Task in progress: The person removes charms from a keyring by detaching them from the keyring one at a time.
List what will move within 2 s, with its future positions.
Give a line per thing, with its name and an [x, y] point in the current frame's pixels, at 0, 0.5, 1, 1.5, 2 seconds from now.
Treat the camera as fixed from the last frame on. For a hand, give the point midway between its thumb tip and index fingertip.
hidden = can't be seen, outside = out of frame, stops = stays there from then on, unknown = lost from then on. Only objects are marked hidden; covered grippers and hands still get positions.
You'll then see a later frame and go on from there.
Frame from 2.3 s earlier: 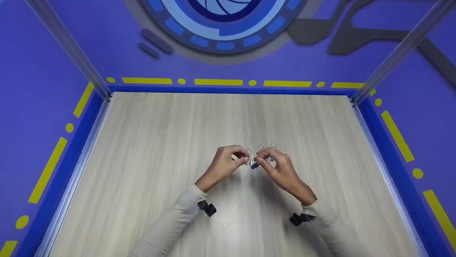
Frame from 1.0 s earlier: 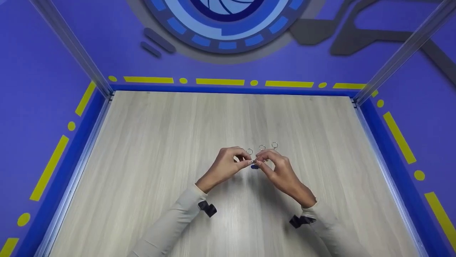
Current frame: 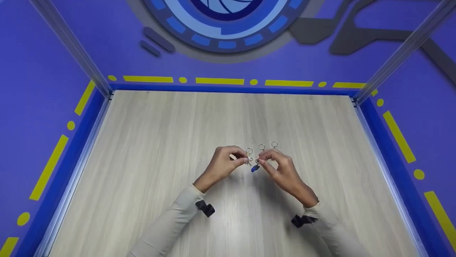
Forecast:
blue elephant charm: [255, 168] [272, 166] [282, 169] [281, 162] [281, 163]
metal keyring with small key: [249, 161] [236, 162] [227, 168] [227, 160] [227, 158]
left hand: [251, 161] [237, 163] [229, 168] [229, 160] [229, 158]
right hand: [262, 163] [277, 164] [288, 164] [288, 155] [286, 153]

